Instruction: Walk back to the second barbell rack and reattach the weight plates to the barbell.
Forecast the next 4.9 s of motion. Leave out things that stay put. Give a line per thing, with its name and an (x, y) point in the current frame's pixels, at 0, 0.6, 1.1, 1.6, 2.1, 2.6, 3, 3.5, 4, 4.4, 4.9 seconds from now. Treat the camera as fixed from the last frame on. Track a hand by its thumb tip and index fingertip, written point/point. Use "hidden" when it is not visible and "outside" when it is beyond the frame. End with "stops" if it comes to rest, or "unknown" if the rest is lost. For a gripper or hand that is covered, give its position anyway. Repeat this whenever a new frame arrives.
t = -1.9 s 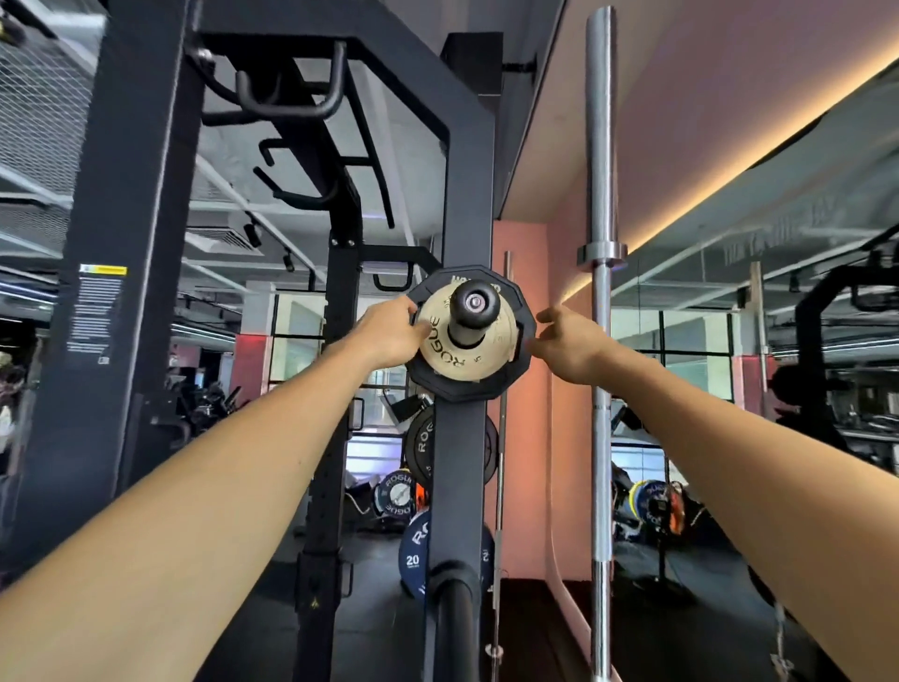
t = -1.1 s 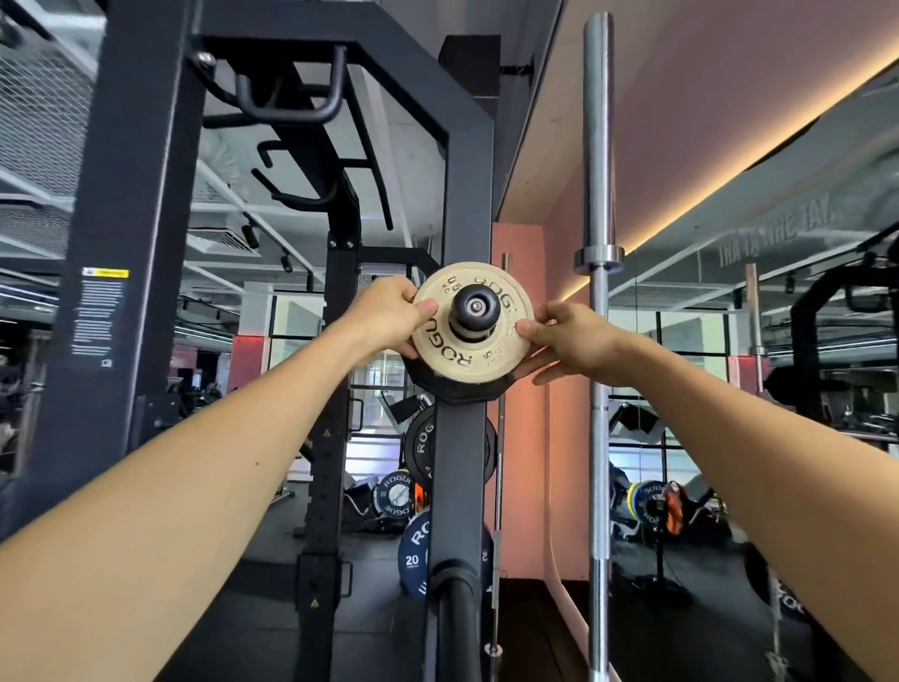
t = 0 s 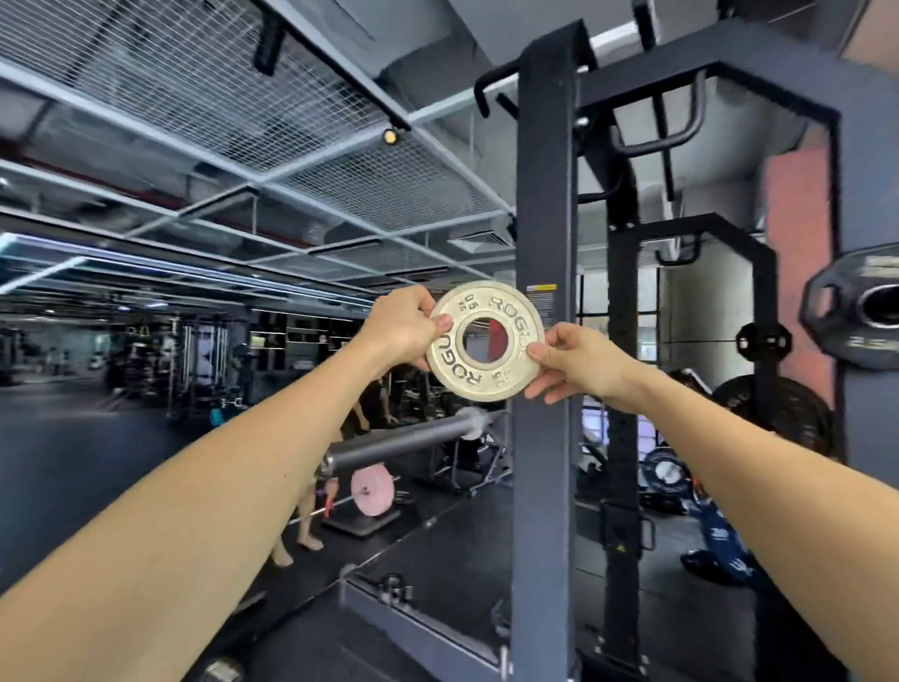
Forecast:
small cream Rogue weight plate: (485, 340) (337, 357) (341, 355) (321, 387) (323, 452) (327, 462) (360, 454) (421, 435) (458, 427) (470, 423) (468, 423)
left hand: (438, 318)/(429, 323) (308, 340)/(302, 344) (320, 342)/(316, 345) (308, 374)/(302, 377) (309, 434)/(309, 436) (318, 447)/(309, 442) (345, 440)/(347, 430) (405, 427)/(408, 421) (443, 421)/(446, 416) (458, 417)/(459, 413) (436, 427)/(433, 423)
right hand: (519, 345)/(530, 351) (367, 359)/(375, 365) (365, 358)/(370, 363) (341, 392)/(347, 399) (342, 460)/(352, 466) (352, 473)/(353, 475) (382, 465)/(392, 468) (441, 443)/(446, 447) (475, 432)/(479, 434) (487, 429)/(489, 430) (466, 448)/(478, 456)

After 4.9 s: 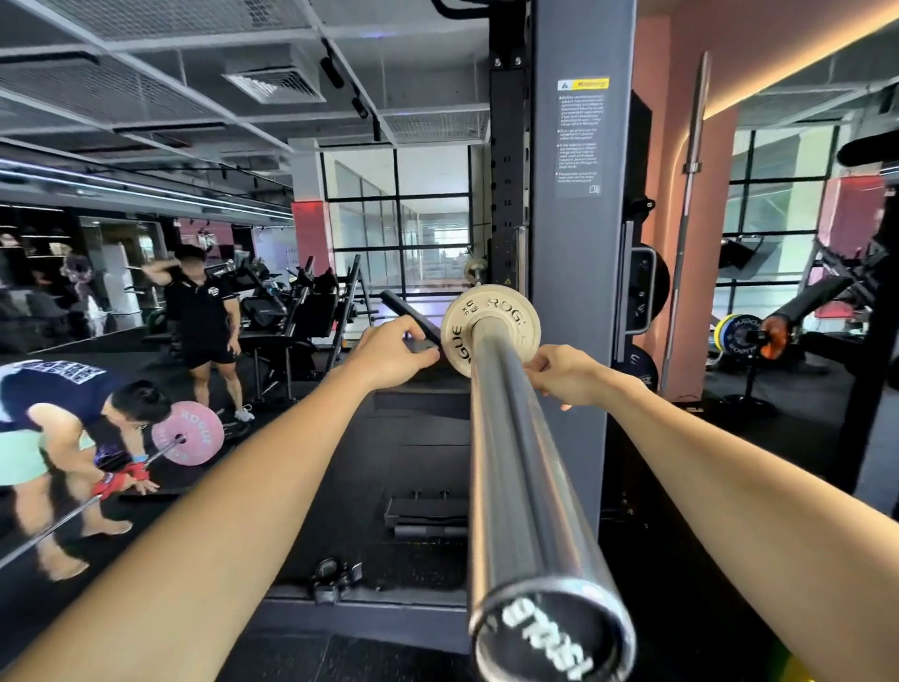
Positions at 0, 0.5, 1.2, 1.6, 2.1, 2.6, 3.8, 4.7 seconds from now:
black barbell collar clamp: (334, 578) (334, 578) (334, 578) (334, 578) (336, 576) (318, 550) (165, 556) (530, 638)
left hand: (444, 350)/(425, 344) (229, 423)/(213, 397) (193, 487)/(192, 465) (287, 533)/(286, 517) (329, 598)/(326, 588) (295, 559)/(300, 556) (59, 524)/(10, 638) (405, 586)/outside
right hand: (514, 375)/(534, 385) (312, 441)/(343, 419) (264, 497)/(295, 474) (331, 532)/(348, 520) (361, 580)/(365, 575) (337, 533)/(346, 547) (184, 540)/(240, 534) outside

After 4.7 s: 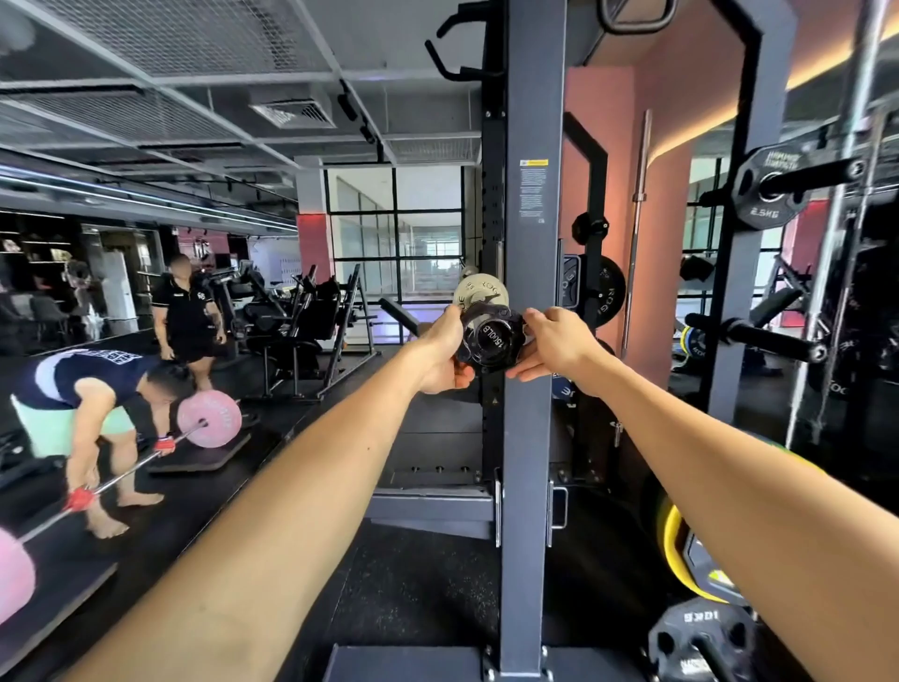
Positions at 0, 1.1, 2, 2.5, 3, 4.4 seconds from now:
black barbell collar clamp: (489, 337) (489, 310) (481, 301) stops
left hand: (462, 319)/(475, 342) (480, 295)/(488, 318) (469, 293)/(478, 306) (476, 296)/(479, 306) (474, 281)/(487, 301) (503, 349)/(511, 371)
right hand: (525, 316)/(522, 334) (512, 301)/(513, 313) (498, 290)/(501, 302) (488, 277)/(487, 286) (485, 279)/(479, 287) (542, 358)/(544, 375)

